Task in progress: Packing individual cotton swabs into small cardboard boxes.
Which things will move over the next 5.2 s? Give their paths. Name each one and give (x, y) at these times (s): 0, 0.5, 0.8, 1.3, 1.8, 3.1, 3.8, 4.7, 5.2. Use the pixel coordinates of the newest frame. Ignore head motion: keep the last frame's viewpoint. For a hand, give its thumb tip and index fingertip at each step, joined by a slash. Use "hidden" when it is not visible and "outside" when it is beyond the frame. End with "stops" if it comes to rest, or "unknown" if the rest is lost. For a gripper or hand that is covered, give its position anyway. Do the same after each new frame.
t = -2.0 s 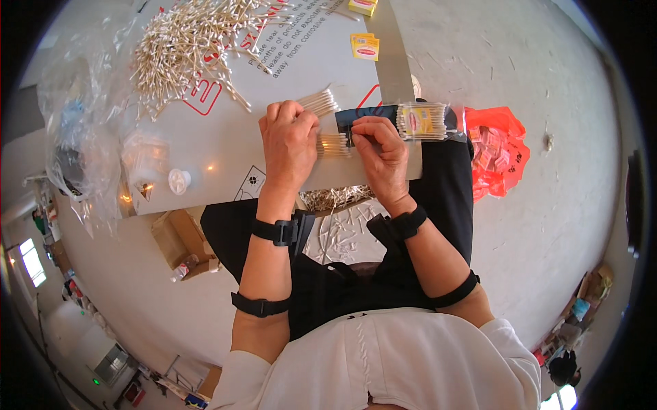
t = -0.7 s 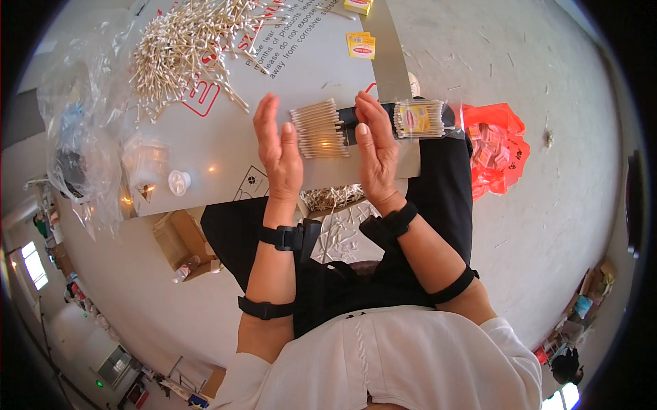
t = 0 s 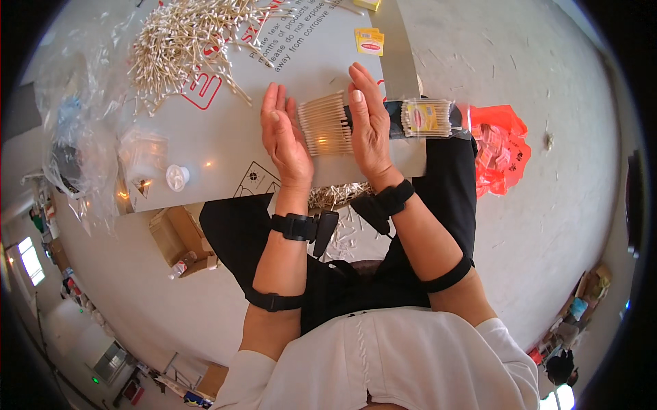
left hand: (271, 112)/(273, 85) (278, 112)/(280, 85) (265, 114)/(264, 90) (298, 157)/(278, 129) (316, 170)/(293, 138) (348, 164)/(319, 118) (349, 163)/(320, 118) unknown
right hand: (355, 92)/(352, 72) (345, 95)/(345, 76) (369, 95)/(364, 81) (379, 147)/(375, 142) (357, 150)/(367, 148) (358, 149)/(357, 144) (357, 138)/(355, 130) (355, 135)/(353, 126) (353, 134)/(352, 129)

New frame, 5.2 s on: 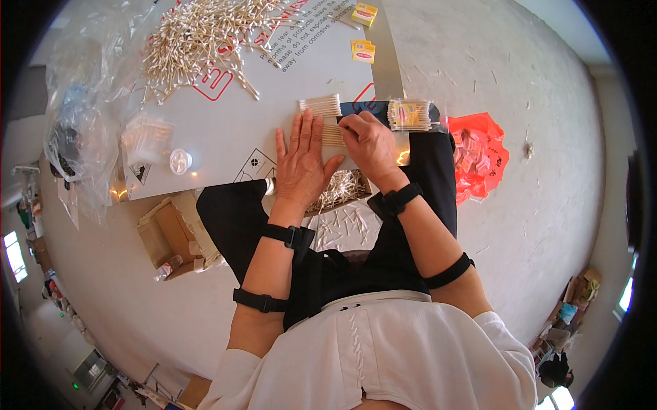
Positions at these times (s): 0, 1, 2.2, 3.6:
row of cotton swabs: (327, 121) (328, 123) (331, 136) (335, 127)
right hand: (345, 130)/(345, 126) (344, 120)/(341, 112) (337, 96)/(336, 86) (352, 139)/(352, 112)

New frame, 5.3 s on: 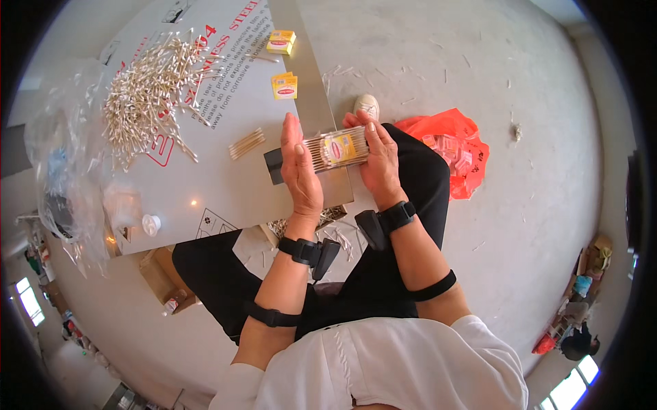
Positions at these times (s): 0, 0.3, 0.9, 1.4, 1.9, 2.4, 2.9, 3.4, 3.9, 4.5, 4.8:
bunch of cotton swabs: (246, 143) (246, 143) (245, 144) (245, 159) (251, 171) (249, 171) (247, 171) (248, 169) (246, 170) (248, 171) (250, 165)
left hand: (293, 145)/(284, 117) (312, 142)/(296, 115) (205, 166)/(192, 158) (198, 155)/(192, 158) (215, 133)/(209, 122) (225, 138)/(222, 137) (243, 135)/(240, 133) (224, 146)/(221, 144) (189, 128)/(185, 135) (238, 126)/(225, 127) (247, 101)/(241, 106)
right hand: (368, 123)/(357, 111) (371, 124)/(358, 112) (272, 159)/(266, 133) (268, 186)/(253, 154) (273, 194)/(258, 166) (272, 194)/(256, 167) (270, 194)/(254, 167) (274, 192)/(262, 170) (273, 192)/(263, 167) (272, 192)/(266, 172) (271, 193)/(265, 172)

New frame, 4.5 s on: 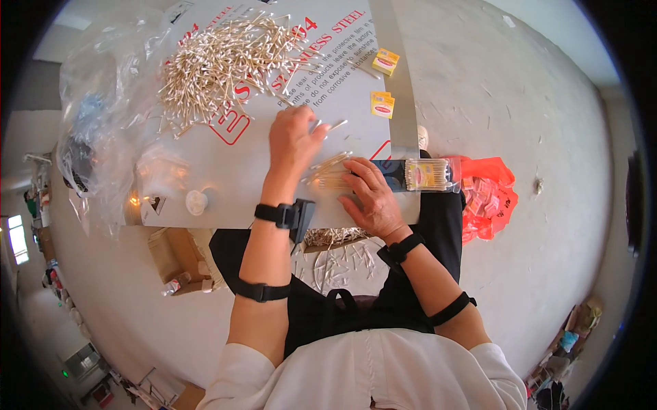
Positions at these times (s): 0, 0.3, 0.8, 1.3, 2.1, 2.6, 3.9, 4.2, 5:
bunch of cotton swabs: (331, 174) (332, 169) (337, 169) (346, 170) (338, 171) (346, 172) (339, 173) stops
left hand: (323, 127)/(310, 124) (339, 106)/(332, 108) (324, 151)/(321, 145) (349, 187)/(335, 147) (307, 150)/(304, 126) (346, 174)/(323, 139) (301, 147)/(299, 124) (298, 154)/(296, 129) (299, 168)/(297, 140)
right hand: (345, 199)/(347, 179) (343, 200)/(345, 179) (351, 193)/(353, 174) (371, 167)/(370, 150) (373, 143)/(367, 127) (383, 151)/(370, 135) (363, 140)/(358, 122) (366, 159)/(362, 138) (373, 162)/(369, 143)

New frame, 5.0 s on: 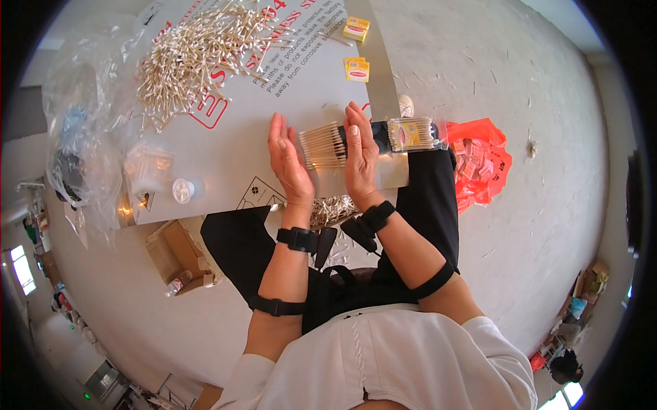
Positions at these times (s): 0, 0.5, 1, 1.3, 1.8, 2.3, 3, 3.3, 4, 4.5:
pair of cotton swabs: hidden hidden hidden hidden hidden hidden hidden hidden (324, 125) (321, 107)
left hand: (278, 141)/(275, 115) (286, 136)/(280, 112) (344, 171)/(317, 129) stops
right hand: (354, 127)/(348, 109) (349, 116)/(344, 101) (359, 149)/(357, 144) (355, 158)/(352, 152) (352, 159)/(349, 151) (352, 152)/(349, 145) (348, 148)/(345, 140) (347, 146)/(344, 139) (336, 120)/(336, 117) (341, 116)/(339, 98)

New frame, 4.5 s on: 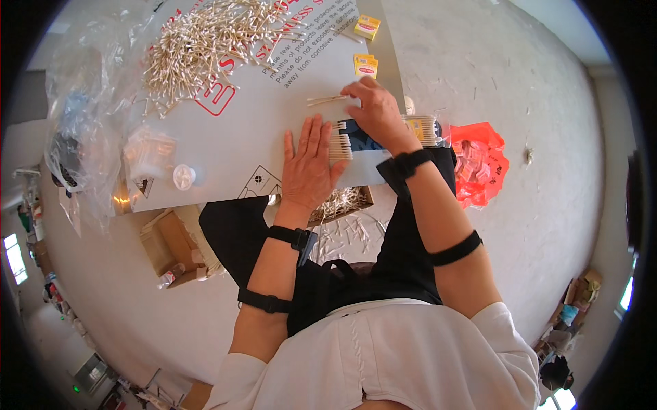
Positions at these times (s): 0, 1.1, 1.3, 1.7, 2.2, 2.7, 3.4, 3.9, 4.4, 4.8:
clear swab packet with yellow label: (420, 129) (420, 129) (420, 129) (420, 129) (420, 129) (422, 129) (441, 129) stops
bunch of cotton swabs: (339, 141) (359, 136) (363, 135) (373, 133) (384, 134) (380, 132) hidden hidden hidden hidden
right hand: (346, 110)/(345, 92) (363, 152)/(356, 123) (376, 149)/(375, 116) (396, 152)/(409, 112) (395, 151)/(408, 113) (423, 122)/(417, 111) (410, 121)/(407, 111) (426, 120)/(417, 108) (415, 120)/(408, 108) (417, 119)/(409, 107)

